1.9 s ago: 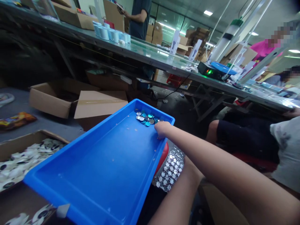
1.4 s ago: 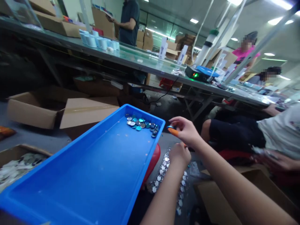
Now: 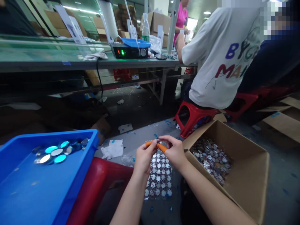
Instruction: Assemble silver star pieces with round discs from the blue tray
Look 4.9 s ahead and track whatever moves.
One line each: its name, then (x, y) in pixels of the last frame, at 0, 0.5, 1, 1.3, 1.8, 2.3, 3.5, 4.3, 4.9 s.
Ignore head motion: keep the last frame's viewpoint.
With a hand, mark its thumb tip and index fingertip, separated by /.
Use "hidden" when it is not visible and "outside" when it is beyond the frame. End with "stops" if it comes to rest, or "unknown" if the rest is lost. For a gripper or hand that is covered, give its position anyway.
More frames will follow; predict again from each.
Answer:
round mirror disc: (157, 141) (156, 144) (158, 139) (157, 140) (158, 140) (158, 139) (158, 140) (161, 141) (168, 133)
blue protective film: hidden hidden hidden hidden hidden hidden hidden (155, 141) (168, 159)
left hand: (158, 140)/(156, 141) (157, 144)/(155, 146) (158, 141)/(157, 142) (158, 142)/(156, 143) (157, 143)/(156, 144) (158, 141)/(156, 141) (157, 144)/(157, 144) (153, 142)/(151, 142) (186, 204)/(186, 204)
right hand: (160, 145)/(158, 140) (159, 148)/(157, 146) (160, 145)/(160, 141) (161, 145)/(159, 143) (160, 145)/(158, 143) (160, 144)/(159, 140) (159, 141)/(163, 139) (165, 143)/(169, 139) (173, 136)/(177, 133)

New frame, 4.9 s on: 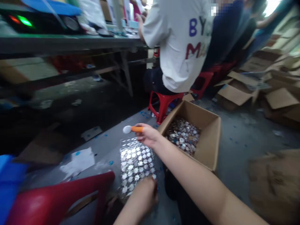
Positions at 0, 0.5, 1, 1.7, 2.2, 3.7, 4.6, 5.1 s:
round mirror disc: (127, 129) (159, 117) (151, 117) (142, 113) (127, 131) hidden (123, 139) (121, 142)
blue protective film: (134, 155) (149, 163) (125, 137) (142, 198) hidden hidden hidden hidden
left hand: (159, 188)/(159, 188) (148, 166)/(151, 164) (128, 149)/(122, 140) (144, 173)/(144, 163) (111, 147)/(106, 139) (113, 158)/(108, 143) (117, 146)/(110, 141) (118, 146)/(112, 142)
right hand: (133, 131)/(137, 126) (163, 116)/(160, 114) (155, 120)/(153, 114) (148, 117)/(150, 114) (133, 133)/(135, 128) unknown

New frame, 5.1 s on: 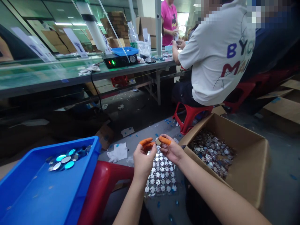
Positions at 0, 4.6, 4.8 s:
round mirror disc: (158, 141) hidden (175, 148)
right hand: (161, 139)/(162, 137) (226, 134)/(225, 136) (227, 132)/(225, 134)

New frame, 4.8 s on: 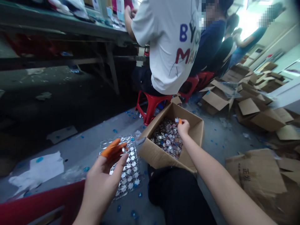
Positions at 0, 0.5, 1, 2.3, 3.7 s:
round mirror disc: (124, 150) (120, 153) (101, 154) (99, 160) (99, 160)
silver star piece with wires: (177, 121) (172, 123) (121, 142) (105, 157) (102, 160)
left hand: (127, 153)/(119, 141) (125, 153)/(119, 140) (107, 158)/(98, 142) (99, 165)/(94, 155) (95, 162)/(98, 159)
right hand: (180, 120)/(179, 121) (175, 121)/(174, 124) (124, 140)/(129, 140) (102, 168)/(103, 152) (101, 165)/(98, 154)

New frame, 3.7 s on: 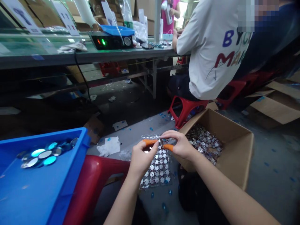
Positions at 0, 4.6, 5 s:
silver star piece with wires: (162, 143) outside hidden
round mirror disc with blue film: hidden (89, 131) (148, 138)
right hand: (162, 146)/(160, 139) (89, 143)/(94, 137) (151, 144)/(149, 143)

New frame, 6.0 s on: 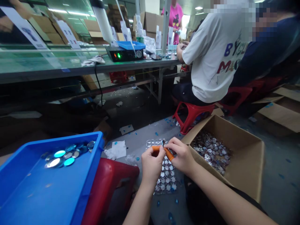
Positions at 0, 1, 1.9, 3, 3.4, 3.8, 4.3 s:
left hand: (164, 146)/(164, 151) (166, 145)/(166, 146) (166, 144)/(165, 145) (166, 144)/(165, 145) (162, 140)/(161, 142) (161, 139)/(159, 141) (159, 138)/(157, 141)
right hand: (168, 150)/(164, 150) (169, 147)/(166, 147) (169, 146)/(166, 146) (167, 146)/(168, 143) (169, 143)/(170, 143) (173, 142)/(175, 143) (173, 142)/(175, 143)

